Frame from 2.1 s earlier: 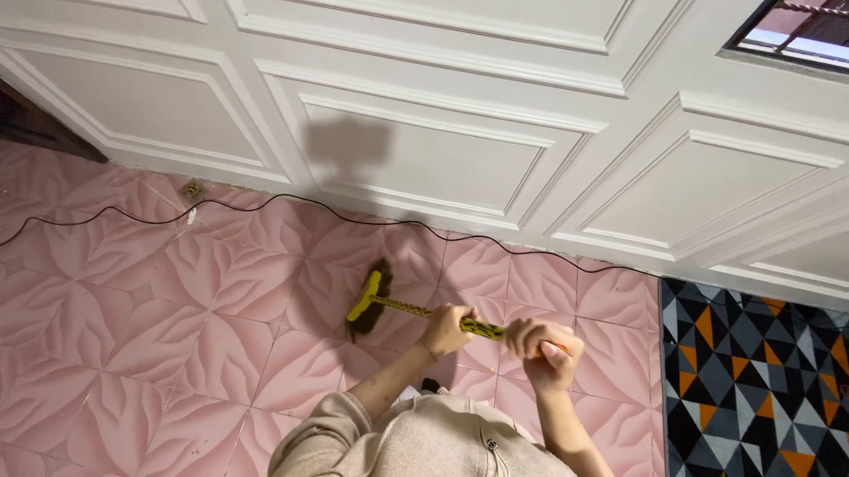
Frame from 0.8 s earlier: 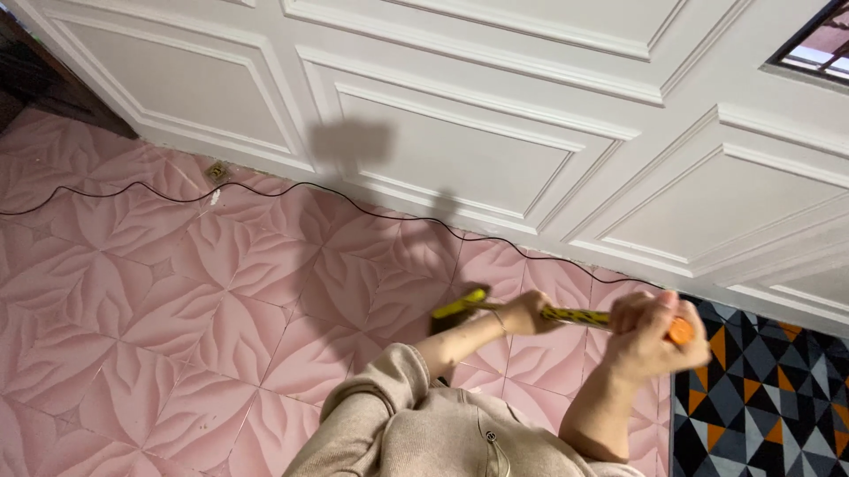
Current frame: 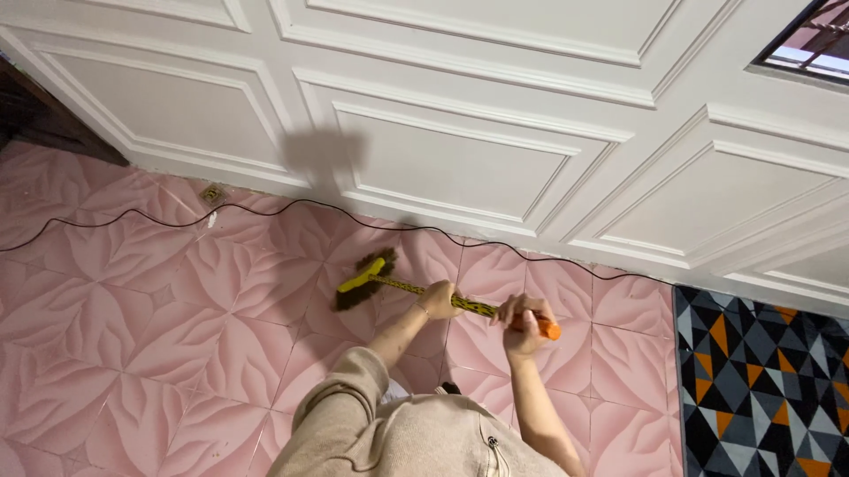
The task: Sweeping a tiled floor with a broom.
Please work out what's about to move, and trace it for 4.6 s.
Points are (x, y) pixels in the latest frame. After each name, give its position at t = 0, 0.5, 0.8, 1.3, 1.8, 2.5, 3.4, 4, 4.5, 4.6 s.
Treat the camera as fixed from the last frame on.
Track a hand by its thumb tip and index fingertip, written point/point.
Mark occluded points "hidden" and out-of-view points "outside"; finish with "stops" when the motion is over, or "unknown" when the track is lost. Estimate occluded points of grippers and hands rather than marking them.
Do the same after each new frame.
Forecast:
yellow broom with patterned handle and orange tip: (454, 301) (491, 318) (540, 352) (442, 317) (494, 305) (487, 312) (605, 358) (550, 307) (464, 283) (452, 283)
left hand: (464, 309)/(458, 301) (502, 323)/(505, 319) (544, 363)/(544, 355) (445, 312)/(441, 314) (495, 308)/(492, 305) (489, 311)/(487, 310) (610, 374)/(616, 361) (549, 313)/(552, 306) (462, 283)/(463, 277) (452, 284)/(451, 279)
right hand: (529, 311)/(525, 311) (639, 330)/(638, 352) (620, 341)/(626, 365) (534, 333)/(535, 343) (649, 315)/(647, 314) (594, 318)/(605, 332) outside/(825, 436) (672, 324)/(667, 348) (548, 299)/(546, 316) (533, 299)/(531, 315)

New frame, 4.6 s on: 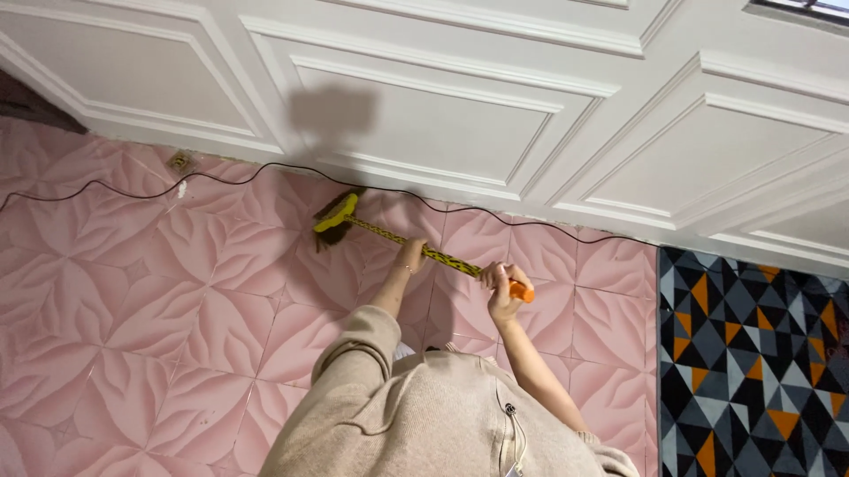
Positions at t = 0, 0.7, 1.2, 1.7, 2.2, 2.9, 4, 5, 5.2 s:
yellow broom with patterned handle and orange tip: (426, 252) (495, 292) (487, 295) (392, 279) (441, 282) (316, 275) (236, 289) (409, 288) (403, 285)
left hand: (428, 253)/(427, 249) (504, 305)/(497, 298) (494, 305)/(487, 304) (392, 279)/(391, 278) (453, 297)/(449, 296) (341, 268)/(339, 272) (281, 287)/(279, 295) (451, 304)/(453, 291) (444, 298)/(448, 292)
right hand: (502, 265)/(501, 281) (646, 284)/(641, 302) (596, 287)/(603, 300) (451, 314)/(454, 323) (540, 291)/(545, 316) (329, 290)/(334, 307) (194, 319)/(211, 333) (431, 249)/(424, 291) (442, 245)/(436, 283)

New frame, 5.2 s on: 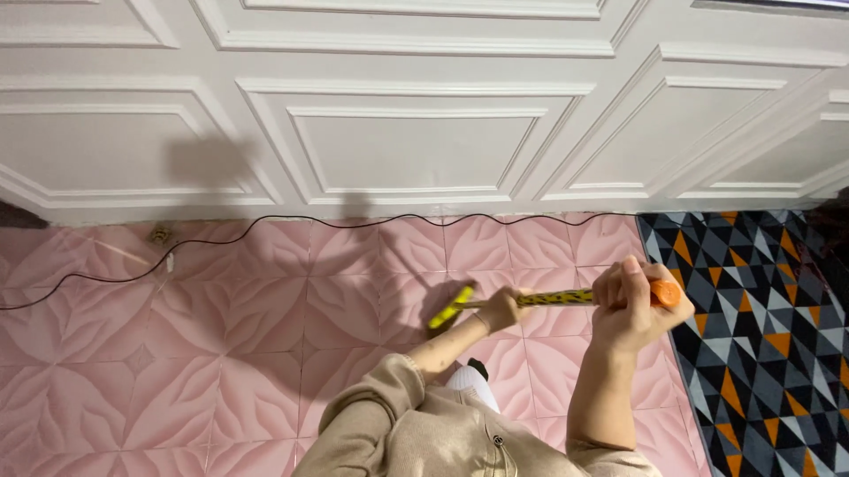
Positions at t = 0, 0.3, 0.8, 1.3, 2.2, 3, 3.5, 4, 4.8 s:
yellow broom with patterned handle and orange tip: (525, 301) (455, 292) (389, 303) (465, 313) (457, 294) (470, 297) (519, 314) (416, 290) (532, 304)
left hand: (536, 304)/(536, 297) (463, 290)/(461, 287) (392, 302)/(390, 296) (463, 311)/(467, 310) (463, 295)/(463, 296) (471, 297)/(474, 295) (524, 316)/(519, 317) (417, 288)/(417, 287) (535, 308)/(531, 305)
right hand: (632, 259)/(632, 293) (560, 254)/(564, 278) (474, 297)/(478, 317) (616, 311)/(590, 316) (563, 269)/(550, 287) (624, 295)/(609, 302) (648, 324)/(626, 334) (518, 289)/(507, 307) (742, 313)/(701, 348)

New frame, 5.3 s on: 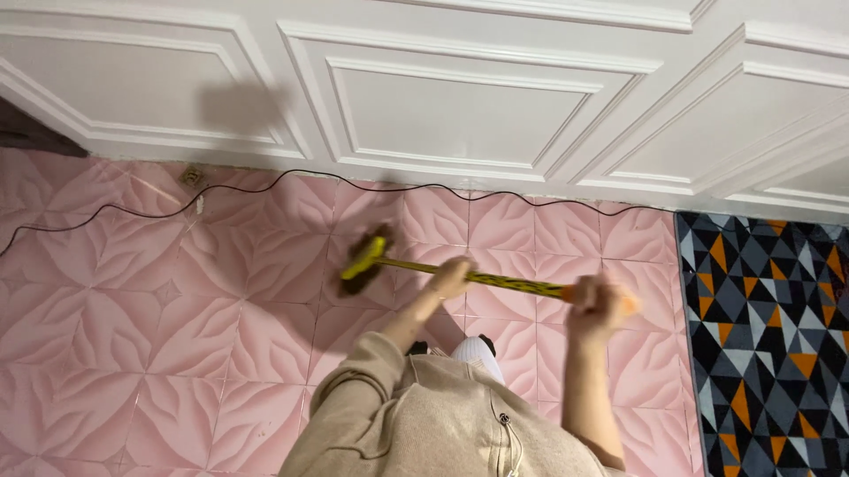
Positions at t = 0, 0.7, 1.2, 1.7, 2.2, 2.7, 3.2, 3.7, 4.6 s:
yellow broom with patterned handle and orange tip: (475, 277) (465, 300) (459, 302) (356, 286) (527, 311) (502, 285) (393, 275) (556, 299) (425, 282)
left hand: (476, 275)/(474, 275) (466, 298)/(464, 296) (465, 304)/(462, 300) (352, 280)/(354, 278) (529, 312)/(524, 311) (504, 285)/(503, 286) (394, 272)/(394, 271) (554, 309)/(547, 308) (427, 283)/(424, 279)
right hand: (613, 283)/(605, 304) (642, 330)/(621, 352) (585, 312)/(577, 326) (427, 323)/(425, 329) (706, 349)/(683, 380) (622, 306)/(619, 320) (470, 308)/(475, 323) (799, 324)/(765, 364) (531, 281)/(526, 305)

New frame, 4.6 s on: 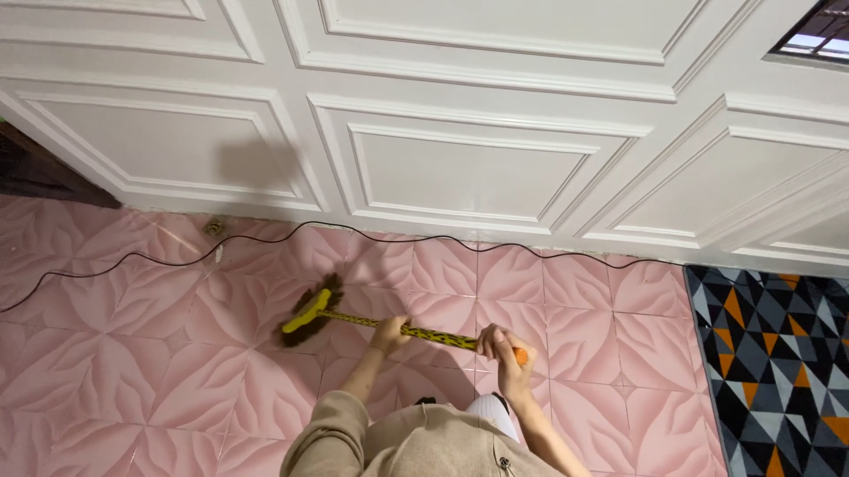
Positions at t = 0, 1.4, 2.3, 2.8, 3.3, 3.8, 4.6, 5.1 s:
yellow broom with patterned handle and orange tip: (407, 330) (463, 334) (559, 363) (529, 341) (395, 330) (527, 349) (452, 334) (437, 326)
left hand: (413, 329)/(411, 326) (468, 331)/(466, 331) (559, 369)/(552, 366) (531, 347)/(533, 345) (399, 327)/(399, 321) (534, 355)/(533, 352) (453, 332)/(454, 334) (438, 326)/(441, 325)
right hand: (503, 332)/(499, 356) (591, 339)/(577, 368) (810, 395)/(769, 449) (705, 335)/(690, 369) (488, 347)/(482, 364) (725, 352)/(705, 392) (556, 336)/(552, 363) (558, 339)/(545, 355)

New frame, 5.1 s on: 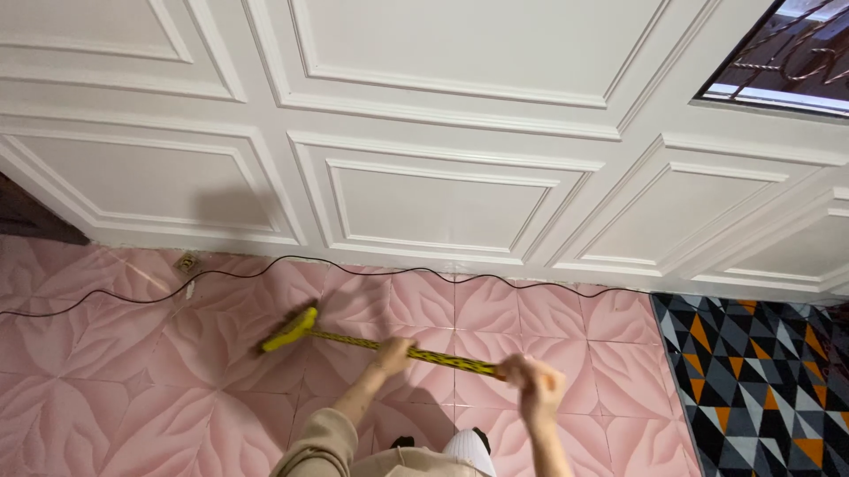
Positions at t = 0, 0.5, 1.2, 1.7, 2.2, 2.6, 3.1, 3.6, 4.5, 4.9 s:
yellow broom with patterned handle and orange tip: (413, 352) (536, 389) (410, 348) (485, 351) (627, 362) (558, 355) (521, 350) (513, 354) (503, 343) (640, 341)
left hand: (415, 352)/(418, 350) (545, 398)/(542, 391) (413, 348)/(417, 343) (484, 355)/(486, 355) (613, 375)/(602, 372) (539, 353)/(535, 355) (496, 333)/(489, 339) (490, 337)/(482, 340) (485, 327)/(474, 330) (615, 333)/(610, 334)
right hand: (528, 362)/(516, 379) (672, 419)/(656, 449) (502, 349)/(496, 371) (622, 336)/(622, 367) (744, 341)/(750, 368) (687, 359)/(670, 376) (626, 385)/(618, 392) (614, 404)/(613, 407) (600, 386)/(601, 396) outside/(838, 360)

